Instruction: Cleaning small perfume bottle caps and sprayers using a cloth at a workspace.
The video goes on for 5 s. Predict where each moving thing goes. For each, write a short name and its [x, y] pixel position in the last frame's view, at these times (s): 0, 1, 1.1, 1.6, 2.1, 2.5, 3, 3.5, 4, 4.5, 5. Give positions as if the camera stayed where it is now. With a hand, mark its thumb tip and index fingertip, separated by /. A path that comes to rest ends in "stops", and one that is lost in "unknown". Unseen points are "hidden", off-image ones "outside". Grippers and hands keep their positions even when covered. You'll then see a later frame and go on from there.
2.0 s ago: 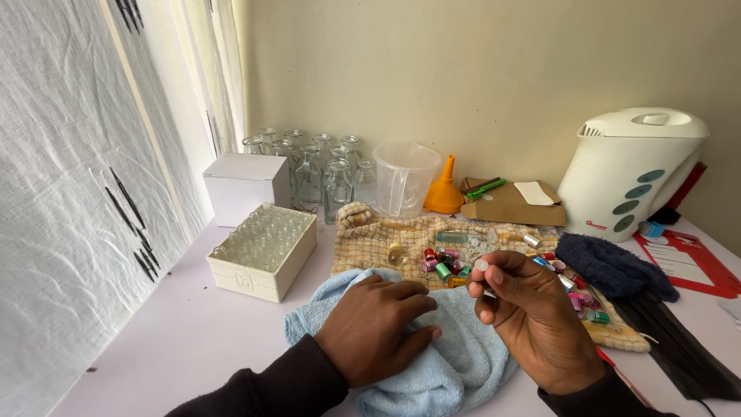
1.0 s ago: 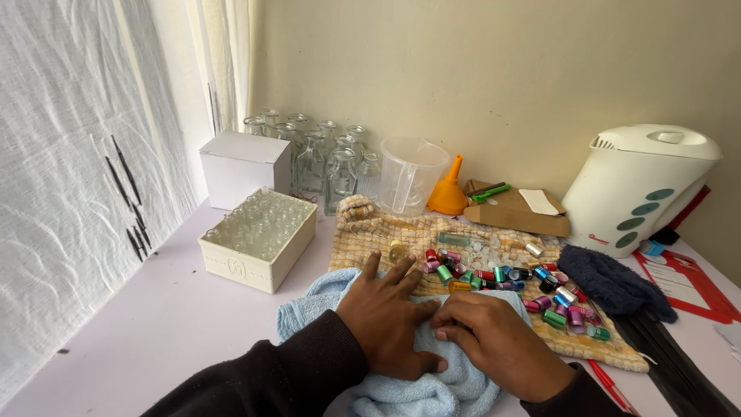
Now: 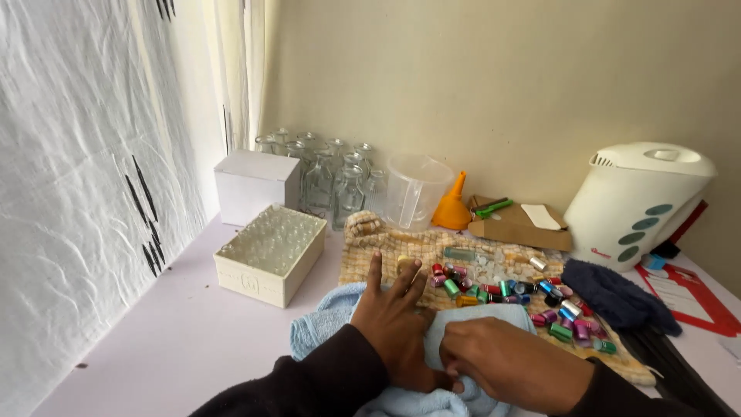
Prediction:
light blue cloth: [423, 359] [421, 383] [420, 379] [424, 376] [422, 377] [424, 376] [423, 363] stops
left hand: [457, 391]/[435, 306] [465, 396]/[439, 305] [462, 395]/[424, 307] [425, 345]/[424, 334] [437, 359]/[417, 335] [441, 360]/[406, 332] [452, 376]/[402, 336] [449, 380]/[402, 334] [452, 376]/[410, 334] [452, 386]/[408, 330] [451, 391]/[411, 328]
right hand: [447, 369]/[456, 377] [430, 339]/[435, 344] [439, 354]/[448, 355] [439, 341]/[436, 337] [426, 340]/[432, 346] [434, 336]/[449, 341] [432, 347]/[440, 351] [450, 323]/[456, 331] [431, 336]/[442, 343] [450, 322]/[458, 331] [448, 332]/[450, 337]

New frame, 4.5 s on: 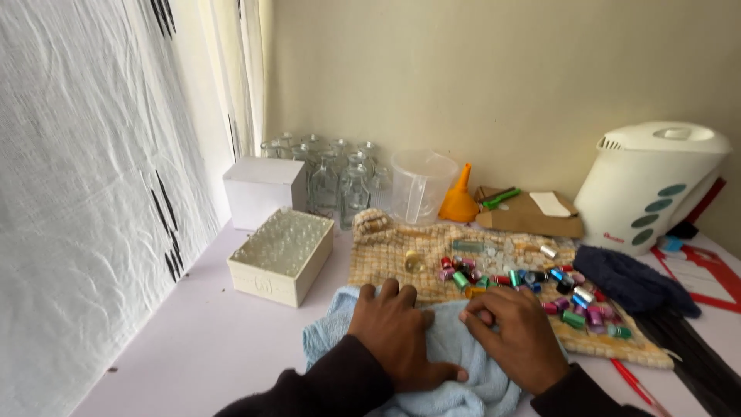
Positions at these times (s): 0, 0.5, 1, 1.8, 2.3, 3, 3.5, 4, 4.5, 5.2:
light blue cloth: [440, 352] [440, 355] [421, 328] stops
small translucent roller plug: hidden hidden [481, 296] [329, 221] [264, 190] [272, 200] [276, 199] hidden hidden hidden
left hand: [467, 379]/[423, 326] [467, 385]/[425, 324] [494, 303]/[495, 273] [392, 232]/[404, 226] [294, 197]/[292, 196] [290, 200]/[293, 200] [290, 203]/[297, 205] [281, 206]/[289, 211] [275, 204]/[283, 214] [274, 200]/[276, 214]
right hand: [463, 316]/[472, 325] [463, 326]/[464, 332] [486, 287]/[481, 297] [471, 304]/[452, 325] [457, 323]/[444, 340] [445, 328]/[432, 345] [445, 332]/[431, 347] [442, 335]/[430, 351] stops

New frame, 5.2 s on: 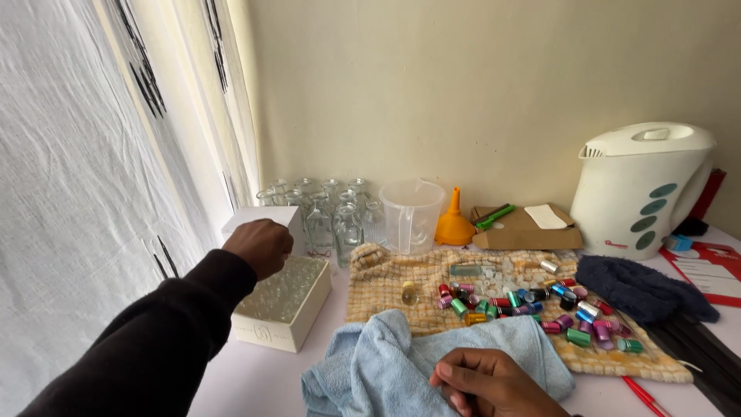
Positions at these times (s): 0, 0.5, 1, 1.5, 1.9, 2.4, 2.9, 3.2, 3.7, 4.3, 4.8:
light blue cloth: [417, 365] [417, 365] [417, 365] [420, 365] [426, 357] [454, 358] [428, 364] [436, 352] [491, 353] [498, 357] [447, 346]
left hand: [274, 247]/[278, 260] [263, 251]/[273, 253] [363, 297]/[351, 293] [413, 312]/[427, 295] [428, 352]/[449, 282] [411, 372]/[436, 352] [404, 368]/[412, 320] [421, 326]/[417, 277] [458, 278]/[459, 271] [474, 277]/[475, 271] [412, 259]/[410, 266]
right hand: [441, 366]/[435, 381] [441, 369]/[434, 386] [445, 357]/[444, 368] [484, 330]/[486, 322] [441, 384]/[453, 289] [450, 385]/[461, 373] [462, 344]/[467, 337] [397, 391]/[424, 313] [393, 373]/[398, 363] [410, 367]/[422, 373] [476, 301]/[460, 308]

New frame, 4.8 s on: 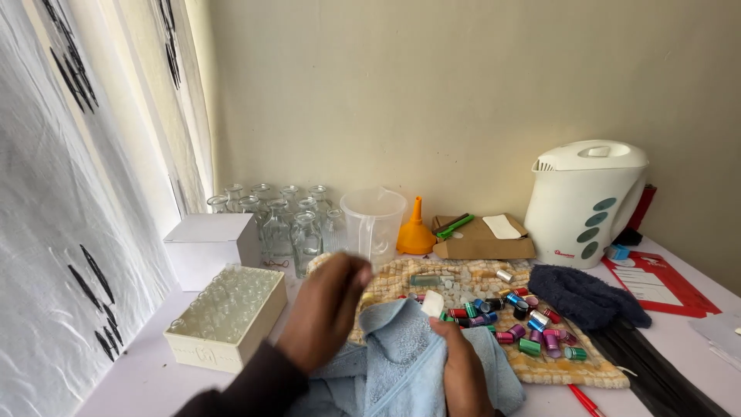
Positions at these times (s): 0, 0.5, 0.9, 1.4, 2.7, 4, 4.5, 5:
light blue cloth: [405, 361] [385, 371] [393, 371] [390, 380] [398, 387] [396, 391] stops
left hand: [368, 274]/[367, 281] [367, 341]/[371, 331] [372, 354]/[372, 351] [363, 363]/[378, 363] [385, 380]/[378, 376] [382, 372]/[383, 371] [378, 358]/[374, 370] [379, 356]/[374, 369]
right hand: [434, 315]/[419, 321] [385, 346]/[380, 323] [398, 334]/[396, 340] [391, 331]/[382, 350] [398, 341]/[418, 369] [399, 330]/[393, 352] [398, 331]/[396, 363] [395, 328]/[396, 364]

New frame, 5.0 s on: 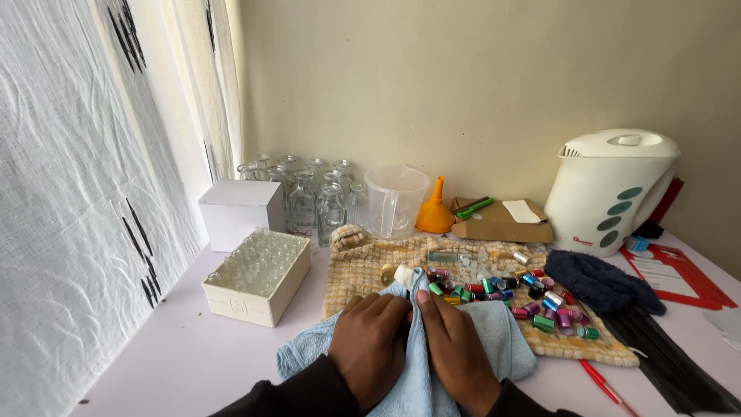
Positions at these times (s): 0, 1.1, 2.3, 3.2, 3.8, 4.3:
left hand: [406, 316]/[402, 328] [409, 316]/[406, 328] [395, 309]/[392, 323] [405, 318]/[375, 340] [391, 315]/[376, 332] [396, 314]/[398, 322]
right hand: [421, 293]/[420, 326] [426, 292]/[429, 327] [418, 313]/[414, 287] [416, 318]/[419, 322] [411, 317]/[403, 285] [413, 312]/[406, 286]

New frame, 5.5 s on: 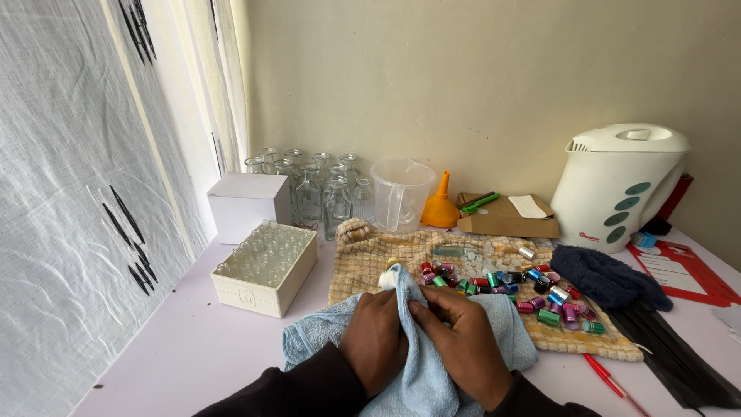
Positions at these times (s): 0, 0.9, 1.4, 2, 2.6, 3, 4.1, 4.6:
right hand: [410, 305]/[400, 289] [412, 308]/[421, 324] [409, 310]/[420, 321] [408, 312]/[426, 328] [409, 311]/[429, 331] [409, 313]/[405, 301] [407, 315]/[407, 311] [409, 313]/[425, 323]

